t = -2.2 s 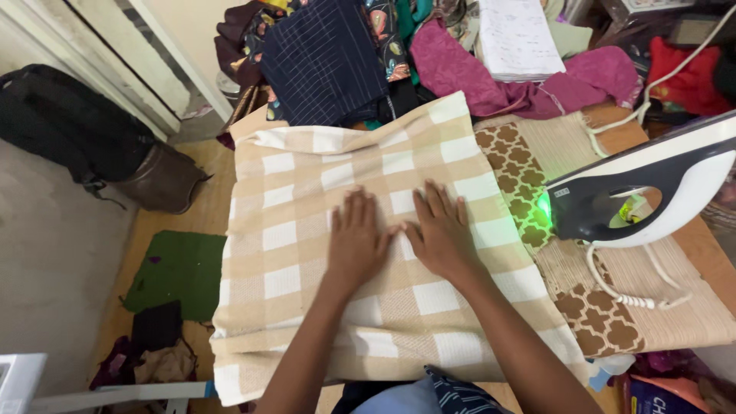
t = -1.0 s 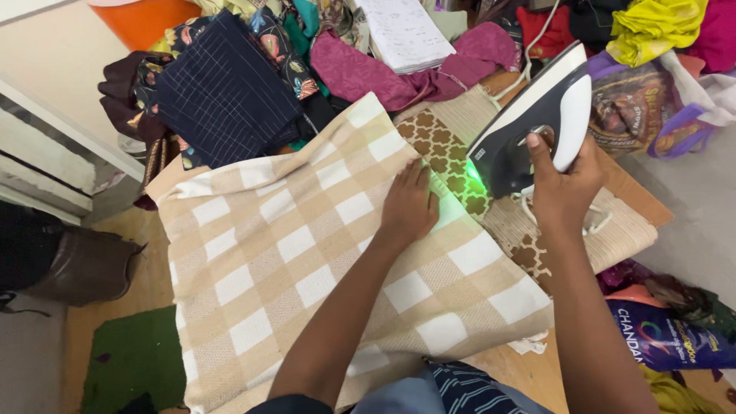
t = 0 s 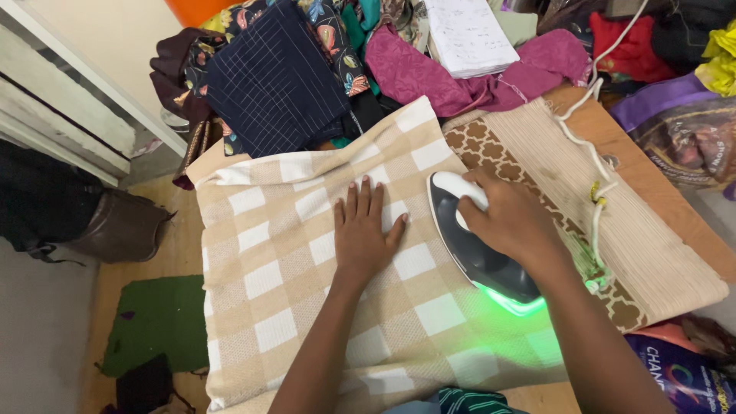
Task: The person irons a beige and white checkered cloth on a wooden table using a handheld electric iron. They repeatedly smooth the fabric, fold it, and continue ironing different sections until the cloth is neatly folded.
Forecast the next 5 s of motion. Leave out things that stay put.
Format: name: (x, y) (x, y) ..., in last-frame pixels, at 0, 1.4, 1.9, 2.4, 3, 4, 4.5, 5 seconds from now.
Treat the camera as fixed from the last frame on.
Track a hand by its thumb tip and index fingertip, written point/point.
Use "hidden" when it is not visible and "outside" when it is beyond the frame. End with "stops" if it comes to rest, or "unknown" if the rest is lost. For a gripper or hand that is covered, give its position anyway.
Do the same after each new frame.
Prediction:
black and white electric iron: (483, 238) (464, 226) (458, 218) (456, 196) (451, 183) (403, 226) (360, 233) (334, 245)
left hand: (402, 217)/(377, 185) (404, 218)/(376, 187) (404, 217)/(372, 187) (401, 217)/(373, 188) (350, 247)/(328, 213) (286, 259)/(257, 236) (248, 261)/(236, 236) (222, 276)/(214, 252)
right hand: (463, 203)/(467, 180) (439, 192)/(450, 171) (435, 184)/(444, 164) (427, 164)/(433, 143) (425, 153)/(428, 131) (364, 213)/(369, 181) (316, 223)/(322, 203) (293, 247)/(300, 222)

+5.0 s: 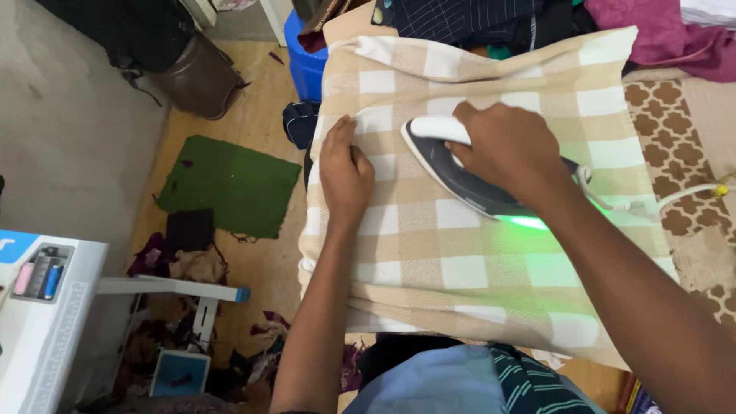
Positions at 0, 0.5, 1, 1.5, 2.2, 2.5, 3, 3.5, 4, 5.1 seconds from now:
black and white electric iron: (477, 167) (452, 227) (422, 159) (445, 202) (627, 195) (597, 201) (503, 224) (445, 218) (491, 185) (692, 228)
left hand: (348, 153)/(351, 124) (333, 143)/(340, 118) (329, 140)/(339, 120) (356, 151)/(344, 115) (397, 172)/(383, 135) (412, 179)/(382, 136) (363, 173)/(375, 139) (356, 159)/(337, 116) (364, 152)/(348, 116) (557, 170)/(535, 124)
right hand: (449, 150)/(465, 126) (409, 209)/(423, 193) (386, 111)/(405, 123) (412, 153)/(430, 160) (644, 130)/(653, 138) (603, 139)/(625, 148) (469, 201)/(503, 176) (407, 195)/(428, 184) (466, 167)/(482, 144) (683, 202)/(719, 168)

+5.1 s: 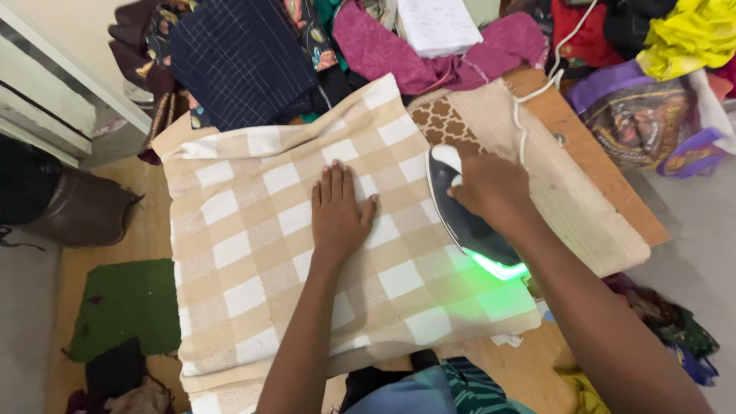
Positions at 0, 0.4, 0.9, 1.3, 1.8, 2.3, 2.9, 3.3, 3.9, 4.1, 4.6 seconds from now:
black and white electric iron: (471, 207) (541, 210) (536, 173) (533, 117) (559, 137) (556, 136) (551, 149) stops
beige and white checkered cloth: (328, 241) (328, 241) (328, 241) (328, 241) (328, 241) (330, 238) (339, 234) (318, 219) (306, 204) (313, 214) (289, 222)
left hand: (372, 198)/(343, 169) (446, 195)/(407, 170) (473, 202)/(443, 176) (496, 215)/(482, 172) (492, 229)/(494, 190) (485, 241)/(469, 213) (389, 337)/(372, 299) (330, 231)/(327, 231) (245, 319)/(197, 281) (185, 328)/(168, 312) (63, 292)/(38, 259)
right hand: (453, 192)/(464, 158) (516, 201)/(542, 174) (517, 166)/(545, 142) (529, 127)/(555, 128) (539, 162)/(567, 161) (537, 172)/(578, 145) (487, 247)/(502, 246) (448, 278)/(436, 216) (382, 181)/(384, 187) (376, 247)/(363, 196) (439, 197)/(428, 190)

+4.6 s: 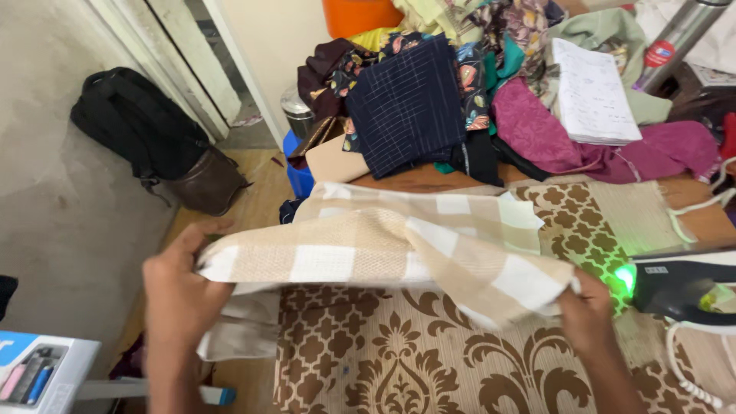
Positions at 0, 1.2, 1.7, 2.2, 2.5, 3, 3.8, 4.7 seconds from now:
beige and white checkered cloth: (391, 253) (439, 325) (426, 290) (436, 312) (421, 322) (418, 335) (415, 306) (415, 306)
left hand: (232, 257)/(225, 224) (325, 231)/(323, 223) (335, 221)/(329, 196) (319, 276)/(316, 276) (324, 328)/(322, 328) (317, 292)/(319, 273) (332, 219)/(332, 209) (322, 298)/(302, 284)
right hand: (553, 283)/(541, 272) (524, 289)/(529, 258) (520, 253)/(546, 239) (575, 304)/(566, 293) (575, 365)/(575, 360) (506, 368)/(492, 337) (512, 217)/(514, 217) (553, 319)/(573, 314)

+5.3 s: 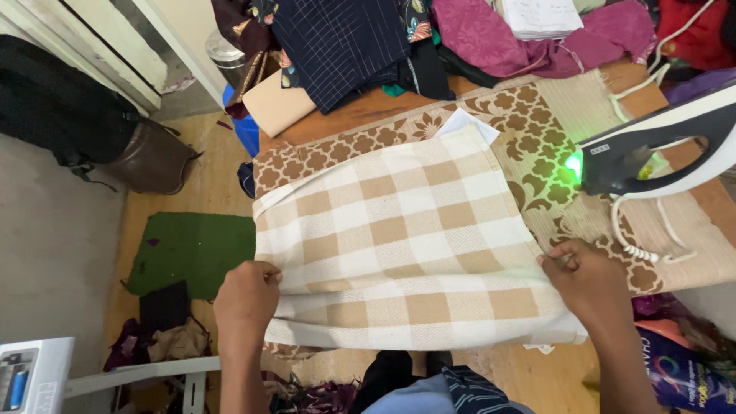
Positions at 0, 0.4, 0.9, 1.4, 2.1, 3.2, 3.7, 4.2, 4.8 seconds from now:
beige and white checkered cloth: (403, 247) (398, 251) (399, 246) (401, 244) (401, 244) (401, 244) (394, 241) (388, 239) (388, 236)
left hand: (277, 276)/(278, 274) (327, 225)/(321, 209) (326, 202)/(291, 178) (292, 188)/(260, 165) (381, 192)/(359, 161) (321, 154)/(321, 154) (319, 157)/(318, 156) (323, 157)/(323, 157) (322, 163)/(316, 152)
right hand: (540, 261)/(557, 253) (437, 220)/(443, 188) (383, 190)/(396, 148) (400, 174)/(423, 130) (433, 176)/(471, 137) (425, 173)/(443, 146) (346, 164)/(350, 166) (346, 167)/(349, 166) (348, 155)/(356, 163)

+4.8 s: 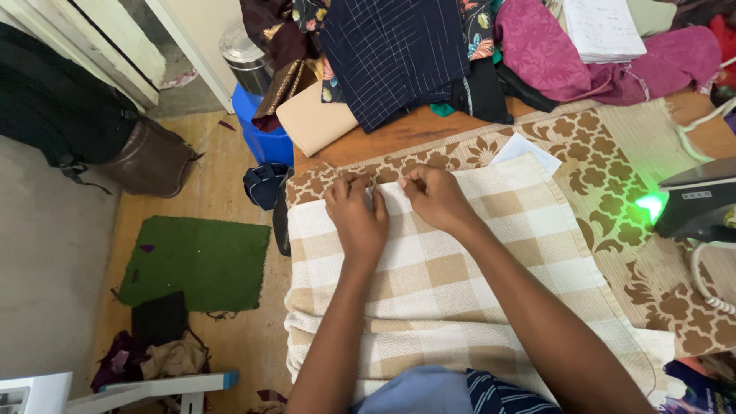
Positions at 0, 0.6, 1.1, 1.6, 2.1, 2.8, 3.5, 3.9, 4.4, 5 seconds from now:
left hand: (374, 191)/(369, 178) (379, 190)/(380, 188) (373, 182)/(367, 179) (374, 186)/(377, 181) (376, 194)/(378, 178) (333, 191)/(317, 193) (341, 190)/(323, 188) (397, 205)/(385, 169) (401, 244)/(379, 197) (509, 270)/(498, 210)
right hand: (401, 182)/(406, 189) (402, 170)/(396, 178) (433, 181)/(427, 187) (441, 138)/(437, 119) (454, 113)/(466, 94) (488, 152)/(502, 133) (528, 151)/(538, 150) (453, 193)/(460, 168) (489, 218)/(514, 174) (674, 216)/outside

